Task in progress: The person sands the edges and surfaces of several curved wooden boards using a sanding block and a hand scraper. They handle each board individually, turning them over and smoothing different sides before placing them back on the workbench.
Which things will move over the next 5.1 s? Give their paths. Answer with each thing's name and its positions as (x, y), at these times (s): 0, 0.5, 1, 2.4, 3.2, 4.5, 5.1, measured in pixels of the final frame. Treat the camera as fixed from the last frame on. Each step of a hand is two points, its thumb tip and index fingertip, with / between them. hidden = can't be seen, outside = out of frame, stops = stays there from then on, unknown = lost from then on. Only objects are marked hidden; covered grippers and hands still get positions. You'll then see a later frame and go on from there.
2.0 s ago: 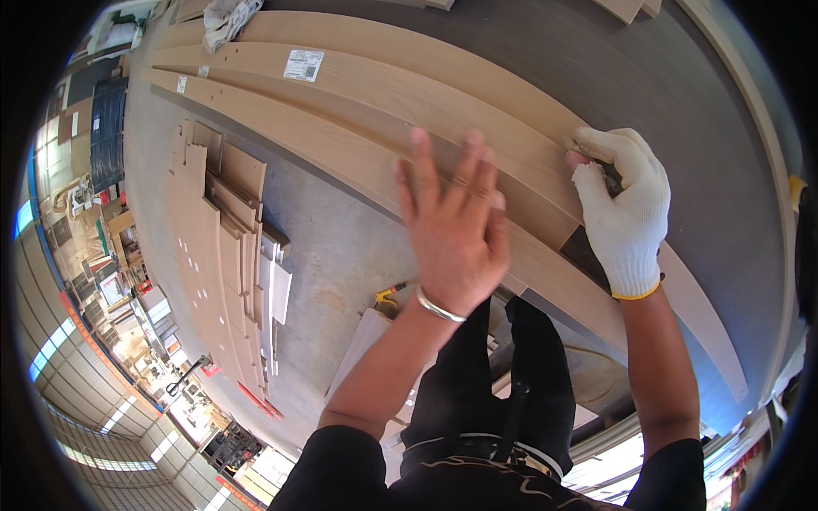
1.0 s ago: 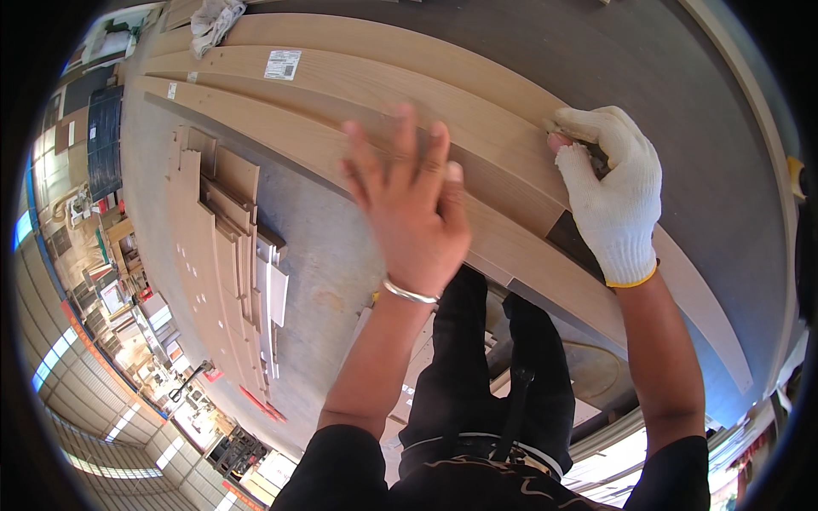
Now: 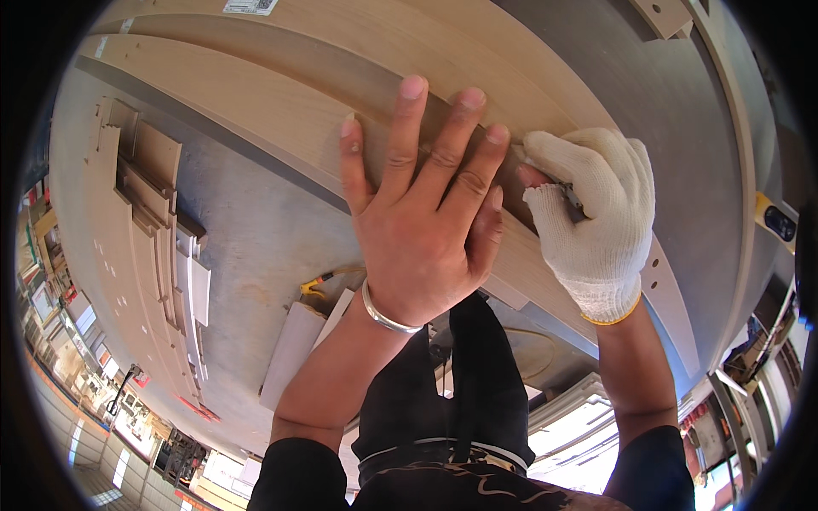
small flat sanding block: (547, 176) (545, 178) (555, 171) (644, 212) (641, 210) (649, 205) (643, 201)
left hand: (488, 190)/(494, 136) (494, 190)/(502, 133) (487, 186)/(498, 133) (465, 178)/(461, 136) (511, 225)/(462, 154) (426, 141)/(403, 57) (477, 206)/(477, 127)
right hand: (536, 174)/(540, 153) (538, 175)/(538, 150) (551, 171)/(553, 149) (609, 198)/(618, 183) (606, 195)/(614, 180) (654, 222)/(652, 196) (626, 210)/(630, 184)

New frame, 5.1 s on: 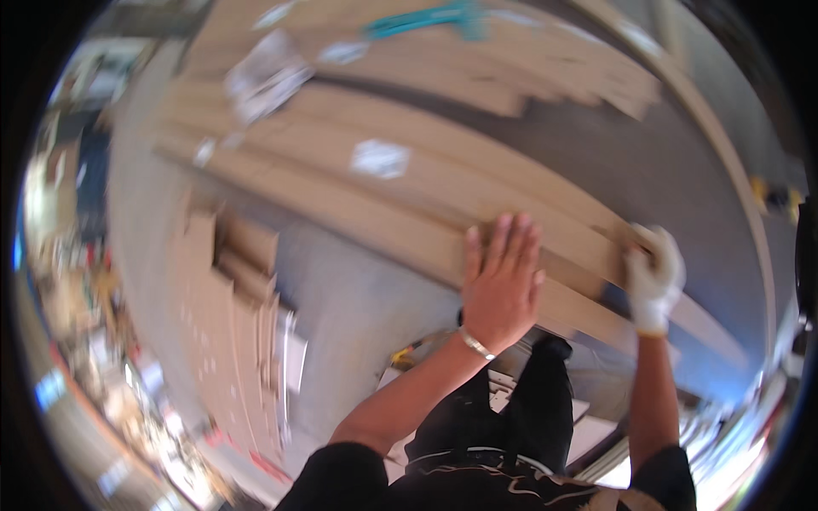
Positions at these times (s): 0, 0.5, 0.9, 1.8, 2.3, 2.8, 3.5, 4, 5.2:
teal hand scraper: (435, 20) (435, 20) (435, 20) (435, 20) (435, 20) (435, 20) (713, 255) (740, 361) (746, 363)
small flat sanding block: (634, 245) (683, 288) (743, 335) (753, 364) (743, 301) (722, 231) (716, 219) stops
left hand: (534, 274)/(526, 225) (570, 269)/(577, 227) (695, 267)/(706, 240) (696, 279)/(712, 252) (692, 288)/(714, 264) (601, 162)/(600, 161) (676, 268)/(678, 231) (714, 298)/(725, 278) (704, 287)/(718, 259)
right hand: (634, 250)/(633, 231) (682, 298)/(687, 291) (739, 333)/(740, 326) (748, 364)/(747, 357) (736, 295)/(740, 290) (711, 223)/(712, 226) (701, 329)/(689, 311) (730, 350)/(728, 341) (738, 347)/(739, 344)

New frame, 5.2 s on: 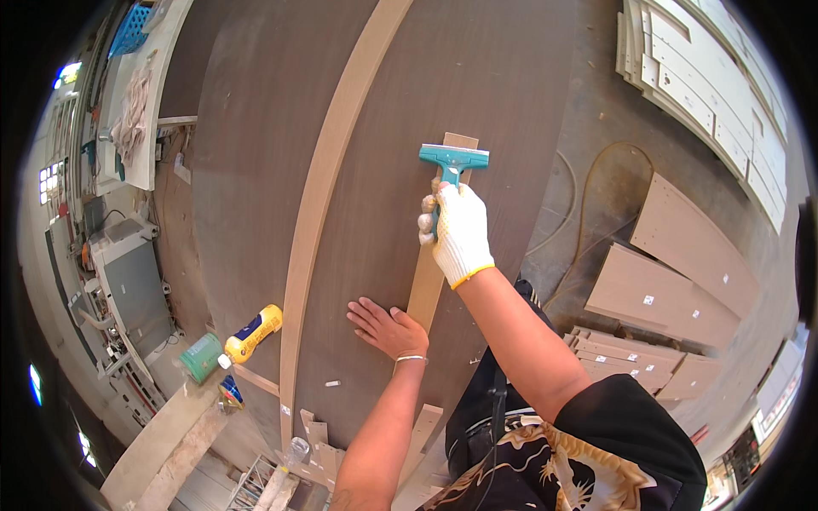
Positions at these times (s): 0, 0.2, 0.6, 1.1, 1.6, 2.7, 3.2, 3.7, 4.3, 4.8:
teal hand scraper: (451, 171) (451, 170) (448, 161) (454, 158) (455, 159) (445, 159) (448, 164) (457, 163) (527, 131) (470, 119)
right hand: (442, 178)/(435, 183) (441, 179)/(435, 184) (438, 173)/(434, 180) (442, 174)/(436, 179) (440, 174)/(432, 177) (427, 166)/(424, 172) (433, 172)/(428, 175) (446, 168)/(442, 175) (542, 132)/(534, 123) (484, 98)/(447, 97)

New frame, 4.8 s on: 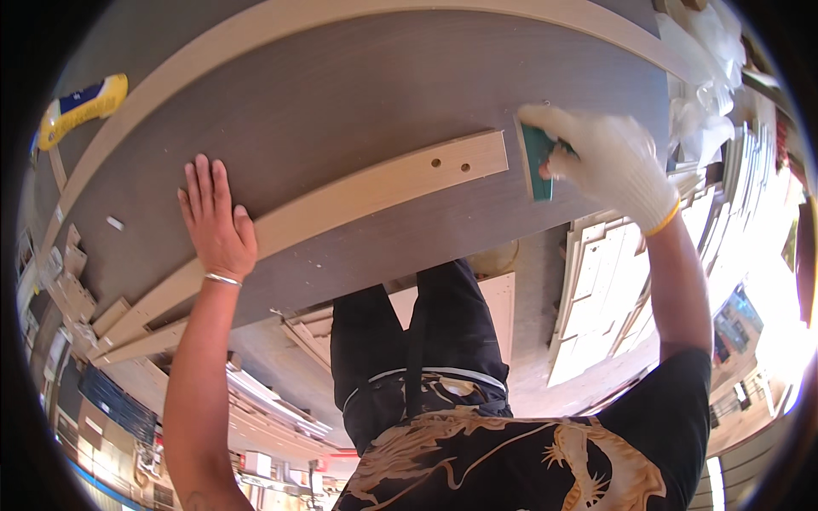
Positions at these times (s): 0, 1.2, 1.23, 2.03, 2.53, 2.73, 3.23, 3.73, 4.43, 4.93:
teal hand scraper: (538, 160) (548, 148) (547, 148) (536, 150) (548, 152) (543, 150) (537, 148) (541, 147) (538, 171) (503, 271)
left hand: (237, 207)/(217, 157) (232, 195)/(220, 148) (232, 195)/(220, 148) (232, 193)/(220, 148) (233, 191)/(220, 147) (233, 190)/(220, 148) (233, 191)/(221, 145) (236, 190)/(222, 147) (234, 192)/(222, 150) (460, 168)/(442, 120)
right hand: (555, 155)/(535, 110) (537, 112)/(524, 101) (539, 111)/(526, 100) (551, 130)/(525, 100) (551, 124)/(531, 99) (547, 121)/(525, 101) (536, 112)/(519, 99) (551, 123)/(530, 102) (556, 185)/(562, 142) (503, 293)/(520, 248)

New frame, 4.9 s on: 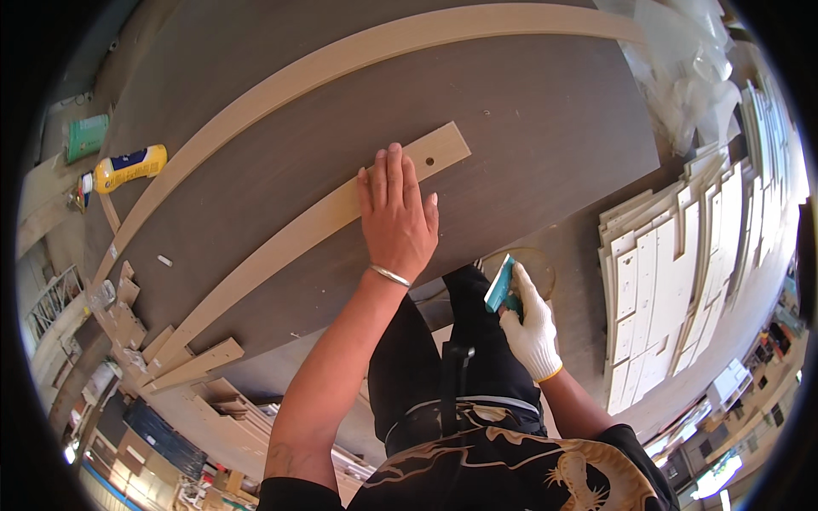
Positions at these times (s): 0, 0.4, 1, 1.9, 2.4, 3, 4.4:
teal hand scraper: (504, 289) (491, 295) (483, 291) (505, 179) (493, 171) (511, 156) (526, 150)
long wooden board with drilled holes: (207, 310) (213, 305) (211, 309) (224, 319) (225, 320) (224, 312) (227, 306)
left hand: (433, 193)/(406, 154) (457, 161)/(442, 117) (452, 169)/(455, 117) (358, 209)/(351, 192) (366, 213)/(362, 201) (371, 196)/(365, 202) (369, 190)/(365, 196)
right hand: (507, 311)/(518, 263) (497, 319)/(503, 273) (487, 320)/(494, 263) (537, 185)/(499, 148) (504, 159)/(470, 137) (515, 139)/(483, 130) (525, 137)/(494, 123)

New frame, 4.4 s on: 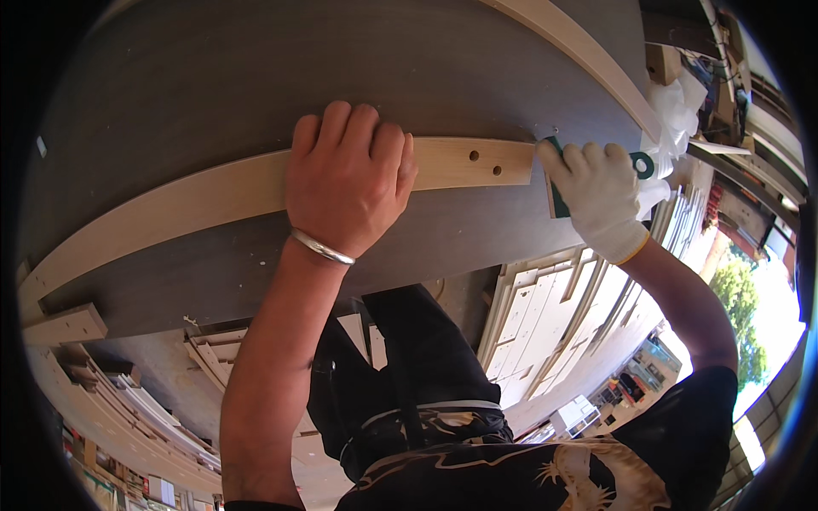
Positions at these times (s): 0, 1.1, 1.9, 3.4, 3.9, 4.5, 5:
teal hand scraper: (565, 181) (549, 212) (534, 243) (528, 212) (481, 196) (562, 188) (197, 62)
long wooden board with drilled holes: (92, 245) (92, 247) (84, 259) (73, 290) (71, 272) (53, 257) (53, 257)
left hand: (389, 138)/(387, 143) (488, 176)/(508, 143) (466, 190)/(489, 169) (328, 174)/(313, 123) (324, 167)/(320, 116) (360, 189)/(366, 125) (209, 391)/(215, 397)
right hand: (565, 169)/(551, 142) (552, 238)/(585, 178) (527, 258)/(512, 252) (544, 219)/(509, 217) (491, 202)/(452, 207) (568, 191)/(542, 188) (187, 78)/(196, 81)

